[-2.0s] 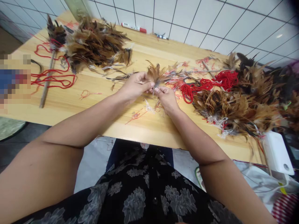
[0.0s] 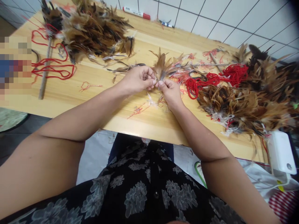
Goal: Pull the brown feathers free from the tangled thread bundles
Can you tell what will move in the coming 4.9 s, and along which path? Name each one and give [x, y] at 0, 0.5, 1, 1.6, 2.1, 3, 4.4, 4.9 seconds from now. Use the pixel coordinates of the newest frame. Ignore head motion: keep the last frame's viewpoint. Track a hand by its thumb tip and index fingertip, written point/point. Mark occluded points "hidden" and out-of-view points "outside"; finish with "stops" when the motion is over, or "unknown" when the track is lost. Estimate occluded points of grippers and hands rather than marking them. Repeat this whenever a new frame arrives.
small bunch of brown feathers: [161, 67] [163, 70] [166, 67] [168, 66] [159, 68] [159, 69] [164, 70] [166, 65]
left hand: [158, 84]/[151, 80] [162, 83]/[150, 80] [138, 79]/[141, 77] [148, 77]/[139, 72] [160, 82]/[152, 80] [164, 86]/[156, 83] [155, 78]/[152, 72] [122, 75]/[119, 69]
right hand: [149, 74]/[156, 87] [149, 79]/[158, 89] [154, 75]/[159, 85] [153, 72]/[160, 85] [150, 80]/[155, 88] [152, 86]/[158, 91] [155, 84]/[163, 90] [155, 73]/[164, 83]

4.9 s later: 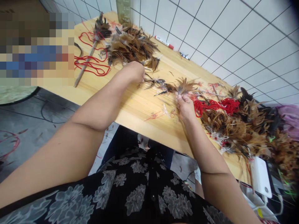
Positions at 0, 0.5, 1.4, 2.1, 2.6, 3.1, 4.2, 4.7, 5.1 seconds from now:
small bunch of brown feathers: [183, 87] [179, 86] [173, 83] [170, 83] [175, 82] [173, 82] [172, 84] [164, 83] [163, 80]
left hand: [140, 83]/[141, 78] [159, 77]/[154, 75] [169, 91]/[163, 88] [167, 92]/[161, 89] [142, 85]/[142, 83] [154, 82]/[155, 83] [165, 93]/[163, 87] [165, 95]/[164, 91] [167, 92]/[163, 89]

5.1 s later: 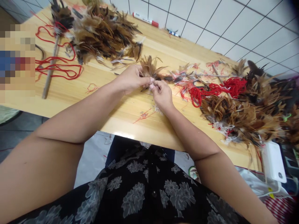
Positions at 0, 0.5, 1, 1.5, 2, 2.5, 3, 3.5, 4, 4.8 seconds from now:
small bunch of brown feathers: [150, 69] [153, 70] [164, 66] [155, 70] [143, 55] [149, 60] [145, 56] [149, 61] [149, 62] [152, 68]
left hand: [157, 83]/[151, 81] [156, 87]/[154, 82] [148, 70]/[144, 66] [163, 85]/[154, 83] [157, 68]/[149, 69] [160, 72]/[152, 77] [157, 66]/[149, 73] [161, 68]/[152, 77] [156, 72]/[153, 77] [158, 82]/[150, 80]
right hand: [146, 84]/[148, 87] [148, 86]/[151, 91] [154, 76]/[164, 84] [149, 78]/[152, 88] [146, 77]/[153, 85] [145, 76]/[152, 87] [146, 71]/[155, 84] [144, 73]/[154, 85] [149, 81]/[153, 86] [140, 82]/[148, 86]

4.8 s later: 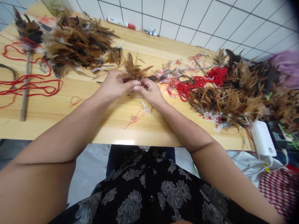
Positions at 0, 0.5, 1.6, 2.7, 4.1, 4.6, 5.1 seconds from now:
small bunch of brown feathers: [134, 70] [133, 72] [196, 71] [189, 75] [192, 70] [189, 71] [181, 76]
thread tangle with dark feather: hidden hidden hidden [145, 80] [148, 77] [163, 78] [167, 79]
left hand: [143, 83]/[135, 82] [147, 87]/[140, 82] [132, 83]/[133, 79] [145, 75]/[148, 75] [148, 73]/[147, 73] [164, 85]/[154, 79] [184, 84]/[163, 77]
right hand: [125, 86]/[135, 88] [129, 86]/[133, 93] [179, 87]/[187, 86] [176, 86]/[183, 91] [178, 83]/[187, 90] [176, 83]/[184, 90] [170, 84]/[177, 94]

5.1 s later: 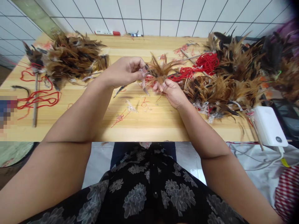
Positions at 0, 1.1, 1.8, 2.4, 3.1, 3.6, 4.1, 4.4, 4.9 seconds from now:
small bunch of brown feathers: [161, 70] [166, 68] [159, 74] [153, 77] [156, 86] [162, 69] [162, 70] [161, 71] [160, 70]
thread tangle with dark feather: [143, 75] [152, 74] [146, 82] [140, 90] [140, 84] [141, 80] hidden hidden hidden
left hand: [157, 77]/[142, 74] [157, 87]/[158, 84] [154, 86]/[154, 94] [157, 82]/[151, 83] [159, 86]/[153, 90] [161, 84]/[155, 87] [162, 86]/[157, 90] [163, 80]/[156, 84] [162, 91]/[158, 89]
right hand: [151, 80]/[162, 89] [156, 83]/[166, 87] [161, 86]/[164, 90] [152, 80]/[160, 92] [161, 92]/[156, 96] [155, 88]/[162, 88] [155, 88]/[160, 86] [153, 89]/[160, 89] [152, 88]/[160, 90]

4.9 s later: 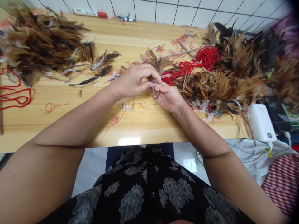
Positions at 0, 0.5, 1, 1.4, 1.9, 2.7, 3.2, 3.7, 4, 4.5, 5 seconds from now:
small bunch of brown feathers: [158, 64] [155, 61] [158, 60] [155, 62] [155, 62] [154, 62] [151, 75] [151, 76] [151, 74] [152, 85] [150, 86]
left hand: [161, 88]/[156, 86] [160, 80]/[156, 82] [161, 74]/[157, 73] [157, 75]/[157, 77] [158, 76]/[157, 80] [156, 78]/[156, 80] [151, 82]/[147, 84] [156, 84]/[149, 86] [152, 82]/[150, 84] [155, 87]/[150, 85] [152, 87]/[151, 83]
right hand: [149, 84]/[158, 87] [146, 78]/[157, 86] [150, 75]/[158, 84] [154, 80]/[158, 85] [152, 81]/[157, 85] [152, 77]/[157, 84] [144, 84]/[150, 89] [152, 82]/[152, 85] [151, 85]/[150, 88] [152, 86]/[150, 84] [152, 88]/[151, 89]

